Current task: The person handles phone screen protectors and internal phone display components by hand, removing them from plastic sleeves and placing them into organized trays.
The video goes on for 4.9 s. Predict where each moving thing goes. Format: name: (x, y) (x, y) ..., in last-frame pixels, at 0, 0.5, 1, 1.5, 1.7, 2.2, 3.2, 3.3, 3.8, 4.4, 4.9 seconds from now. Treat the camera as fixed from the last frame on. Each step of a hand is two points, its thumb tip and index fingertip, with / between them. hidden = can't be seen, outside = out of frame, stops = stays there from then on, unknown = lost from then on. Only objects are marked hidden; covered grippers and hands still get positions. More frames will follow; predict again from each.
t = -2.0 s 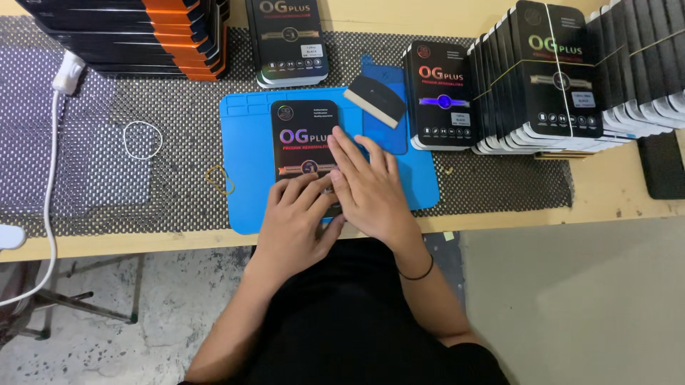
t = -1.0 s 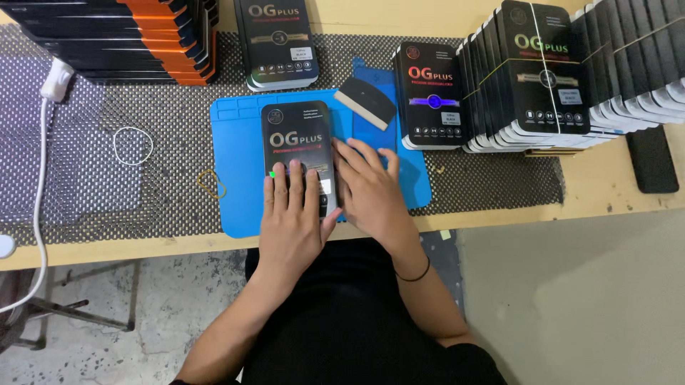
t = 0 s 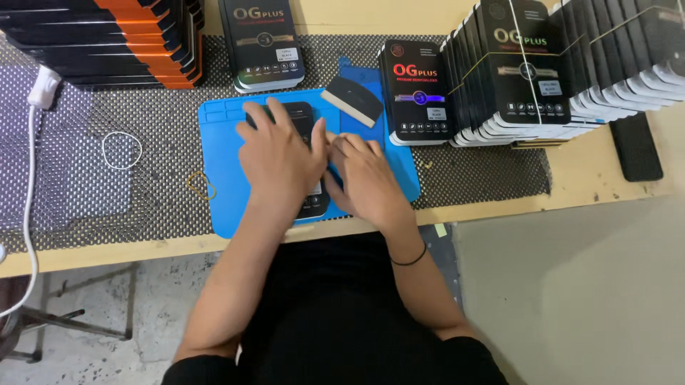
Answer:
black OG Plus box: (291, 160) (283, 162) (245, 167) (245, 170) (247, 170) (244, 167) (270, 162) (279, 159) (284, 164) (330, 136) (418, 91)
blue protective film: (362, 107) (362, 107) (355, 125) (350, 135) (360, 136) (280, 160) (285, 161) hidden hidden hidden hidden
left hand: (325, 123)/(272, 105) (287, 96)/(271, 103) (191, 129)/(165, 92) (174, 145)/(158, 109) (177, 143)/(161, 107) (160, 129)/(176, 96) (241, 142)/(240, 106) (280, 153)/(265, 117) (293, 159)/(276, 131) (279, 150)/(300, 121) (309, 94)/(280, 43)
right hand: (324, 178)/(323, 158) (315, 163)/(317, 159) (339, 159)/(356, 132) (329, 164)/(340, 154) (341, 150)/(348, 147) (279, 211)/(278, 195) (330, 172)/(315, 163) (335, 168)/(319, 148) (314, 176)/(306, 146) (312, 209)/(337, 135) (391, 131)/(410, 110)

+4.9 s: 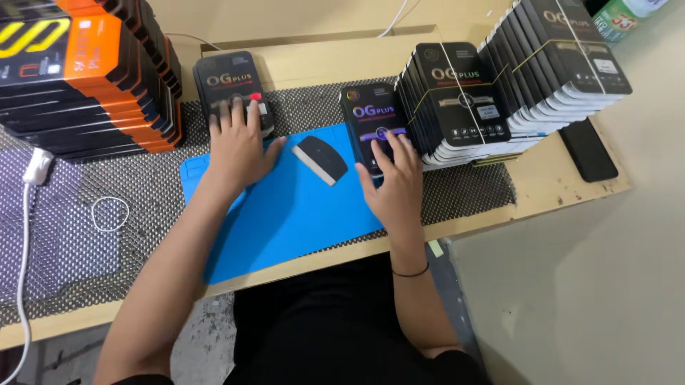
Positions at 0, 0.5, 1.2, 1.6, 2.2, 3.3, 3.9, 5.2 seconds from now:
black OG Plus box: (233, 96) (260, 161) (276, 209) (274, 206) (274, 210) (276, 210) (271, 208) (240, 221)
left hand: (283, 142)/(252, 102) (287, 199)/(280, 169) (315, 258)/(302, 236) (311, 255)/(298, 235) (310, 252)/(296, 235) (331, 250)/(279, 215) (293, 249)/(263, 226) (271, 231)/(231, 222)
right hand: (358, 166)/(373, 145) (346, 174)/(361, 147) (314, 221)/(303, 177) (310, 215)/(304, 171) (310, 217)/(300, 172) (313, 219)/(306, 193) (310, 219)/(301, 190) (273, 159)/(269, 149)

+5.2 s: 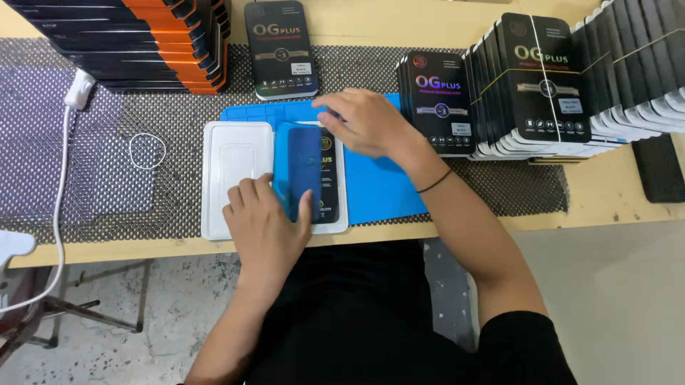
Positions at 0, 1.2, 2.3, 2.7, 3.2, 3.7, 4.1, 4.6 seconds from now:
black OG Plus box: (275, 179) (276, 176) (168, 169) stops
blue protective film: (298, 171) (132, 175) stops
phone display panel: (319, 174) (317, 174) (331, 159) (325, 163) stops
clear OG Plus printed film: (319, 174) (317, 174) (331, 159) (325, 162) (324, 162) (333, 184) (366, 199) (361, 198)
left hand: (305, 194)/(265, 178) (343, 235)/(292, 167) (261, 215)/(230, 174) (365, 242)/(348, 209) (347, 234)/(349, 207) (343, 232)/(348, 210) (340, 230)/(347, 213) (347, 235)/(348, 213)
right hand: (319, 118)/(316, 106) (302, 126)/(320, 128) (333, 123)/(335, 110) (338, 115)/(334, 110) (335, 116)/(336, 112) (365, 202)/(362, 198) (420, 196)/(418, 198) (415, 193)/(411, 197)

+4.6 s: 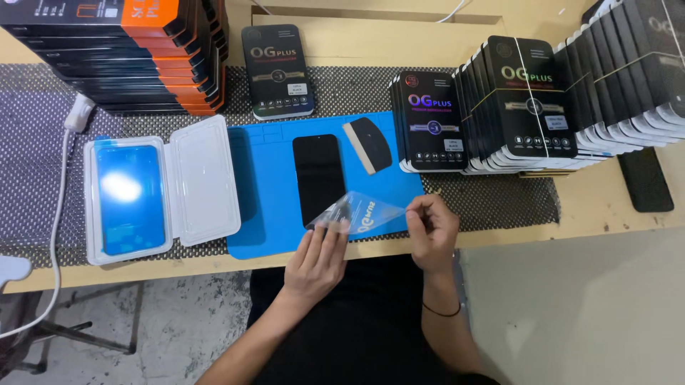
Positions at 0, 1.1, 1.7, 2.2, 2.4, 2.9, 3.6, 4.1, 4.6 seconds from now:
clear OG Plus printed film: (359, 214) (303, 249) (304, 256) (311, 255) (313, 257) (366, 239) (349, 244) (318, 268) (325, 200)
left hand: (345, 251)/(346, 229) (339, 252)/(348, 229) (336, 253)/(351, 232) (337, 247)/(345, 231) (340, 251)/(346, 232) (350, 245)/(340, 245) (346, 246)/(340, 233) (341, 256)/(348, 230) (346, 243)/(345, 231)
right hand: (410, 208)/(407, 212) (285, 295)/(293, 297) (295, 297)/(300, 297) (308, 295)/(309, 296) (316, 300)/(316, 301) (411, 246)/(408, 250) (382, 271)/(385, 268) (322, 326)/(325, 312) (337, 330)/(340, 320)

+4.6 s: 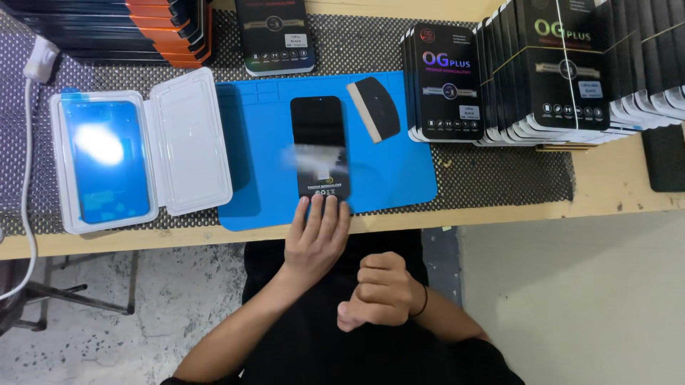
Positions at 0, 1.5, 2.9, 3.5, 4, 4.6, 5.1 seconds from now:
black felt-edged squeegee: (374, 109) (345, 175) (313, 170) (340, 126) (366, 84) stops
phone display panel: (320, 149) (321, 150) (318, 146) (318, 151) (322, 157) (327, 170) (325, 168)
clear OG Plus printed film: (324, 171) (321, 150) (318, 146) (318, 151) (322, 154) hidden hidden
left hand: (346, 218)/(345, 206) (322, 115)/(311, 98) (330, 86)/(321, 78) (337, 91)/(311, 87) (342, 185)/(325, 143) (309, 200)/(314, 175) (325, 210)/(333, 194)
right hand: (336, 312)/(339, 302) (355, 176)/(346, 170) (333, 170)/(311, 167) (329, 92)/(336, 94) (359, 89)/(356, 59) (351, 193)/(344, 175) (357, 192)/(335, 185)

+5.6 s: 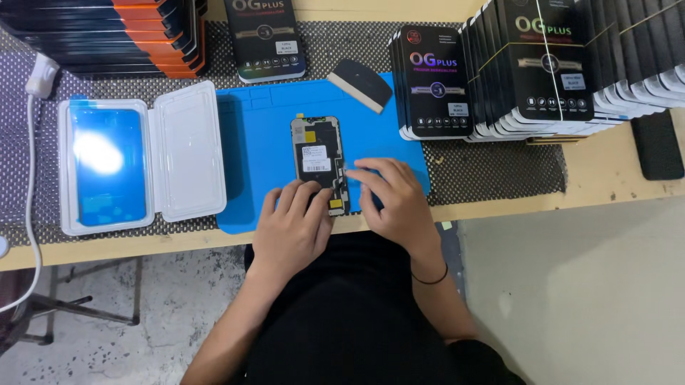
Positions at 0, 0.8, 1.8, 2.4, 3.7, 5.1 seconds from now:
left hand: (321, 211)/(329, 194) (322, 213)/(339, 187) (324, 210)/(339, 186) (328, 210)/(341, 185) (320, 210)/(330, 189) (324, 191)/(308, 178)
right hand: (369, 183)/(349, 179) (375, 186)/(353, 185) (379, 185)/(355, 185) (383, 183)/(355, 173) (355, 193)/(341, 186) (362, 190)/(353, 183)

